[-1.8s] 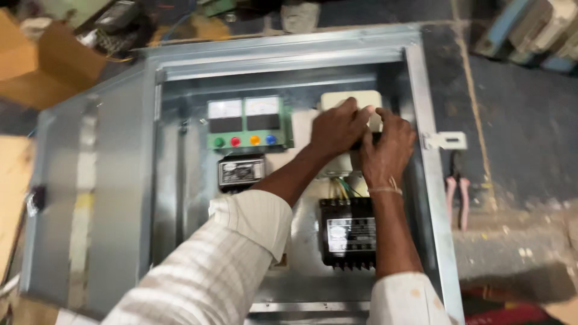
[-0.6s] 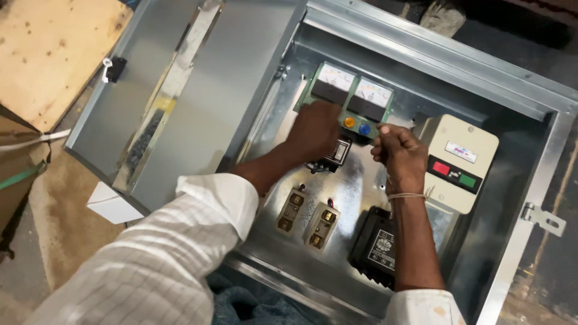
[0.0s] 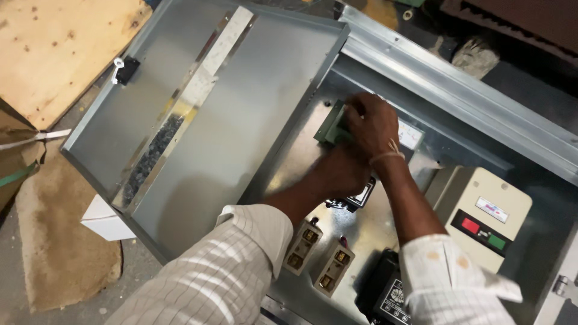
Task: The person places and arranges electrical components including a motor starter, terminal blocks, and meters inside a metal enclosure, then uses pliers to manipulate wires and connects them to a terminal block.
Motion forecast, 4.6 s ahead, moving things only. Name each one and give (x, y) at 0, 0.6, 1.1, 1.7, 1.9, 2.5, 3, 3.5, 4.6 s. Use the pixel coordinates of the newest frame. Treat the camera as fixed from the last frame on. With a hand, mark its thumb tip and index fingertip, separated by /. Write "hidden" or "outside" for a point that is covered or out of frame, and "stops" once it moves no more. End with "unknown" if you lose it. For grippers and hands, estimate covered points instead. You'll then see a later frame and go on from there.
right hand: (350, 108)/(349, 102) (334, 96)/(337, 96) (331, 98)/(333, 102) (335, 99)/(338, 100) (335, 102)/(339, 96) (320, 103)/(335, 102) (335, 88)/(339, 89) (336, 96)/(341, 98) (327, 98)/(334, 91)

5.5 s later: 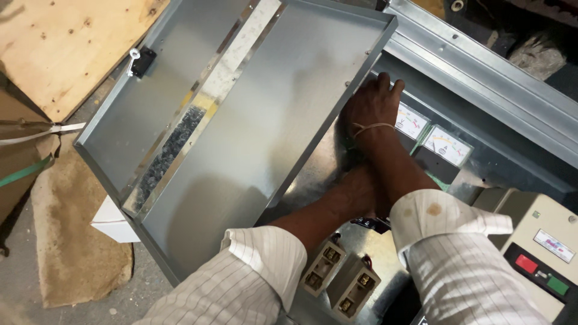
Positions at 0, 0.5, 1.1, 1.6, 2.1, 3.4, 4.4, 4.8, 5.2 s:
left hand: (395, 199)/(404, 179) (397, 201)/(408, 179) (398, 201)/(408, 177) (398, 199)/(406, 180) (396, 197)/(402, 184) (405, 194)/(384, 191) (317, 201)/(320, 197) (310, 200)/(313, 199) (309, 199)/(311, 198)
right hand: (354, 104)/(361, 99) (352, 108)/(355, 94) (351, 115)/(354, 93) (350, 107)/(353, 90) (355, 118)/(359, 105) (374, 218)/(385, 206) (258, 249)/(256, 238) (252, 244)/(250, 234) (252, 248)/(250, 237)

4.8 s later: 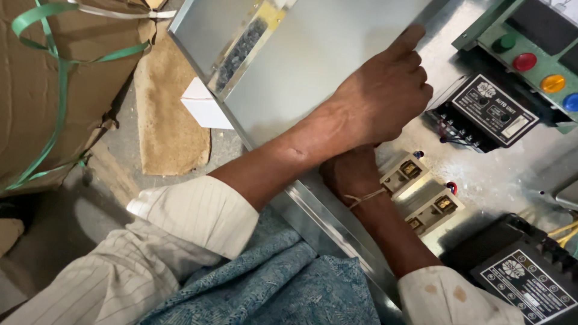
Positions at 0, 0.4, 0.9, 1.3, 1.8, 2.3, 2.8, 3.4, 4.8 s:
left hand: (397, 99)/(402, 99) (397, 99)/(399, 97) (397, 101)/(396, 99) (394, 100)/(395, 97) (395, 101)/(396, 98) (393, 103)/(392, 102) (395, 100)/(396, 99) (396, 129)/(403, 98) (404, 95)/(386, 128)

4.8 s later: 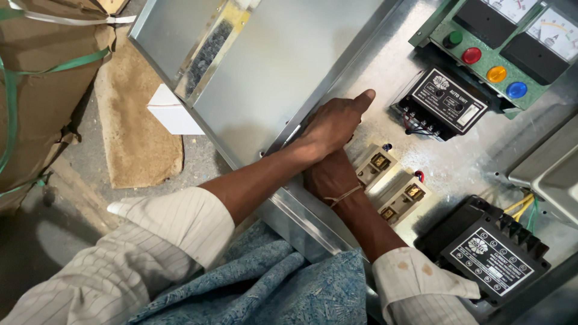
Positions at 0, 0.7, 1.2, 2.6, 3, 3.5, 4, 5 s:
left hand: (370, 91)/(357, 122) (379, 94)/(361, 120) (382, 88)/(357, 126) (379, 82)/(367, 112) (431, 219)/(420, 190) (416, 221)/(406, 204) (381, 216)/(375, 200) (318, 213)/(305, 208)
right hand: (302, 148)/(305, 138) (303, 152)/(305, 139) (304, 154)/(304, 139) (303, 163)/(305, 146) (301, 163)/(303, 150) (298, 163)/(303, 155) (297, 167)/(303, 154) (290, 163)/(293, 149)

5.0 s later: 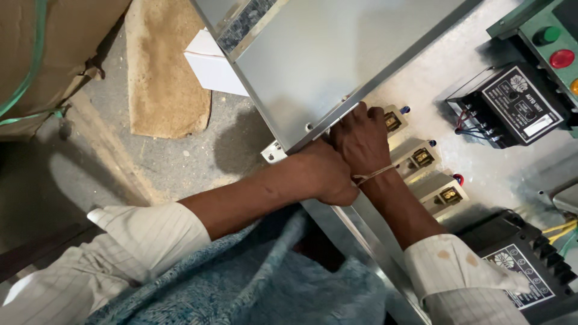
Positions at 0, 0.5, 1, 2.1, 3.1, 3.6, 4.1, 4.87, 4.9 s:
left hand: (347, 190)/(332, 183) (342, 191)/(330, 180) (339, 191)/(329, 182) (337, 191)/(326, 183) (340, 188)/(327, 179) (354, 191)/(336, 180) outside outside outside
right hand: (326, 134)/(330, 120) (325, 141)/(328, 124) (320, 136)/(319, 120) (325, 134)/(325, 124) (326, 137)/(329, 127) (351, 137)/(350, 119) outside outside outside

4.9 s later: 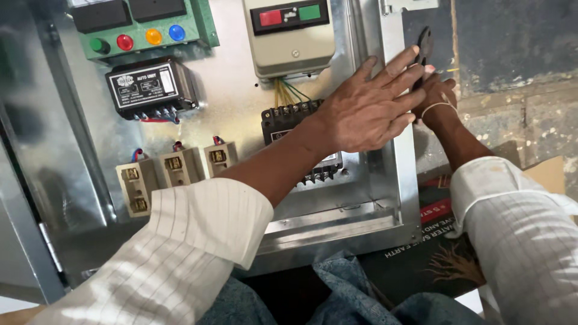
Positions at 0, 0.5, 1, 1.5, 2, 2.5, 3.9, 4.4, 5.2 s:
pink-handled pliers: (424, 65) (467, 89) (404, 165) (387, 174) (374, 179) (370, 177) (373, 186) (370, 188) (365, 188)
left hand: (406, 119)/(420, 91) (388, 118)/(442, 73) (395, 184)/(414, 154) (382, 197)/(390, 175) (359, 181)/(358, 176) (353, 176)/(349, 174) (357, 175)/(368, 170) (366, 177)/(369, 167) (369, 176)/(367, 171)
right hand: (406, 100)/(430, 78) (451, 116)/(450, 114) (422, 190)/(425, 142) (410, 165)/(416, 141) (394, 201)/(370, 155) (384, 204)/(365, 150) (408, 209)/(368, 180) (396, 217)/(380, 174) (385, 221)/(385, 167)

